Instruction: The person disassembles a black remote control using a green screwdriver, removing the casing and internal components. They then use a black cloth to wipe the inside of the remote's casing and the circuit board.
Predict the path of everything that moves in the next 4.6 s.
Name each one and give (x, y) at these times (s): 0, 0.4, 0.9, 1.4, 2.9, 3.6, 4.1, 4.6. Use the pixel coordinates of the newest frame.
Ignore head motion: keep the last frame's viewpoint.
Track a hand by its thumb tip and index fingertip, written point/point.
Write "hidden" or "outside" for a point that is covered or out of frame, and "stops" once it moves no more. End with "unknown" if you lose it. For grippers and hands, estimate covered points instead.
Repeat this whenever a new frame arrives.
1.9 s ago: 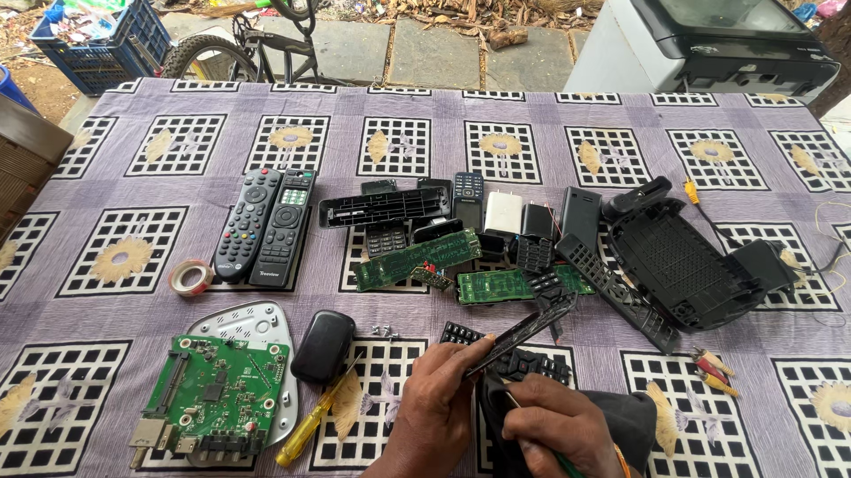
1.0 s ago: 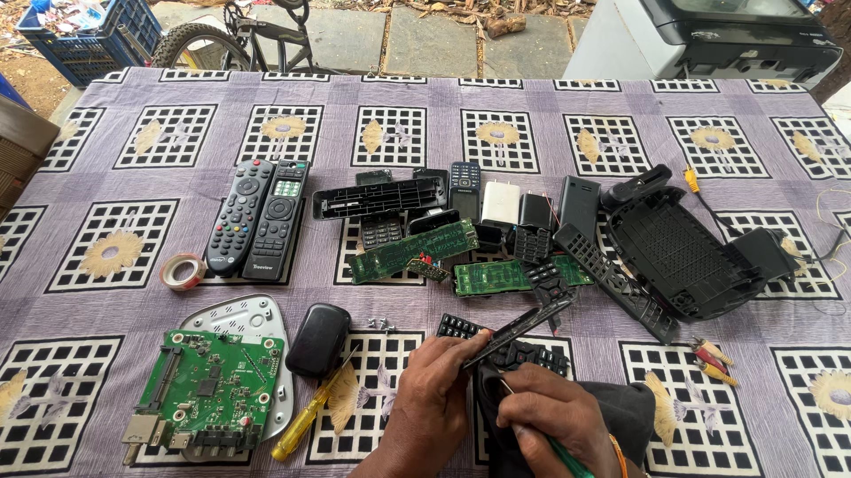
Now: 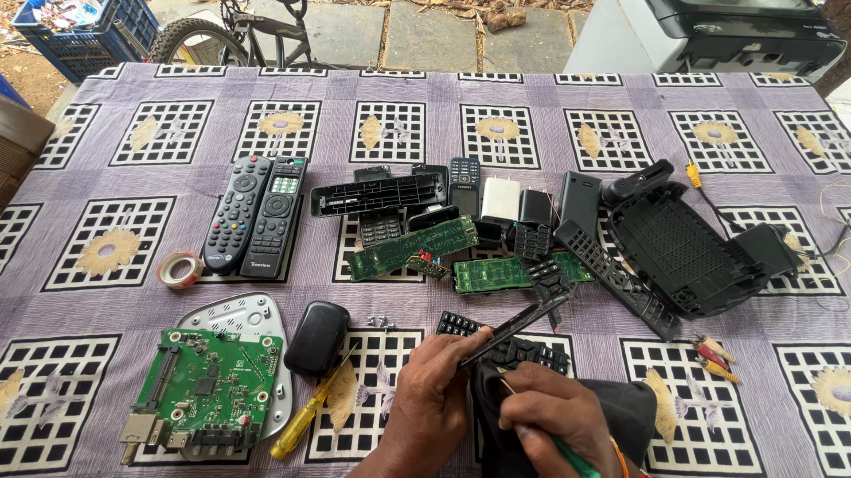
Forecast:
black remote front casing: (513, 331) (511, 332) (521, 325) (502, 347) (488, 343) (488, 343) (493, 340) (488, 348)
green screwdriver: (553, 439) (567, 395) (608, 382) (624, 389) (607, 360) (607, 356) (692, 361) (840, 350)
black cloth: (582, 414) (537, 417) (555, 421) (570, 439) (589, 430) (593, 429) (617, 418) (722, 420)
left hand: (464, 368)/(487, 331) (471, 369)/(491, 333) (460, 364)/(466, 326) (501, 396)/(487, 342) (404, 473)/(417, 465) (454, 325)/(449, 317) (469, 353)/(451, 334) (458, 351)/(452, 341)
right hand: (524, 428)/(511, 426) (550, 409)/(533, 414) (602, 389)/(591, 411) (617, 402)/(602, 421) (571, 360)/(557, 362) (583, 361)/(561, 355) (658, 383)/(646, 354) (790, 383)/(795, 348)

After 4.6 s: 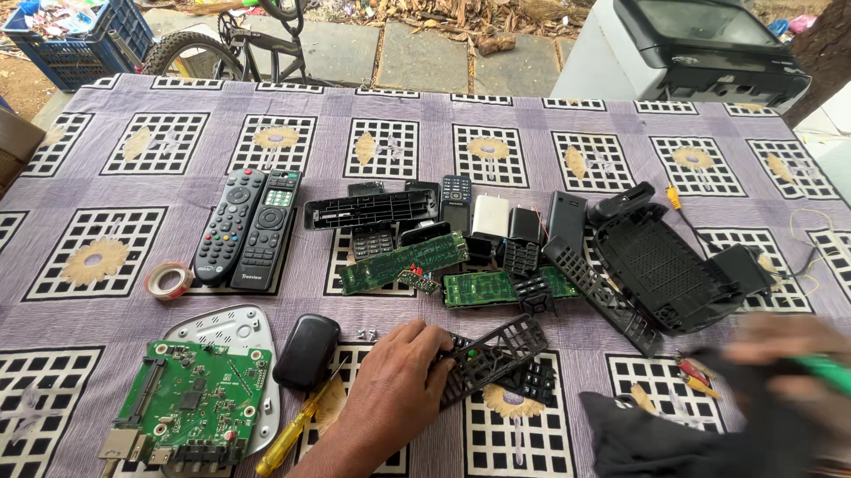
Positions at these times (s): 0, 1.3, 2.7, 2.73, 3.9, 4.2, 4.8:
green screwdriver: (814, 368) (665, 363) (613, 367) (612, 367) (580, 376) (597, 368) (586, 364)
black cloth: (705, 436) (601, 407) (603, 427) (603, 427) (594, 436) (593, 430) (596, 428)
left hand: (449, 364)/(443, 353) (475, 406)/(452, 362) (457, 383)/(464, 360) stops
right hand: (769, 400)/(772, 365) (642, 347)/(610, 354) (590, 364)/(583, 374) (589, 365)/(580, 374) (563, 384)/(550, 376) (582, 374)/(563, 368) (567, 369)/(553, 361)

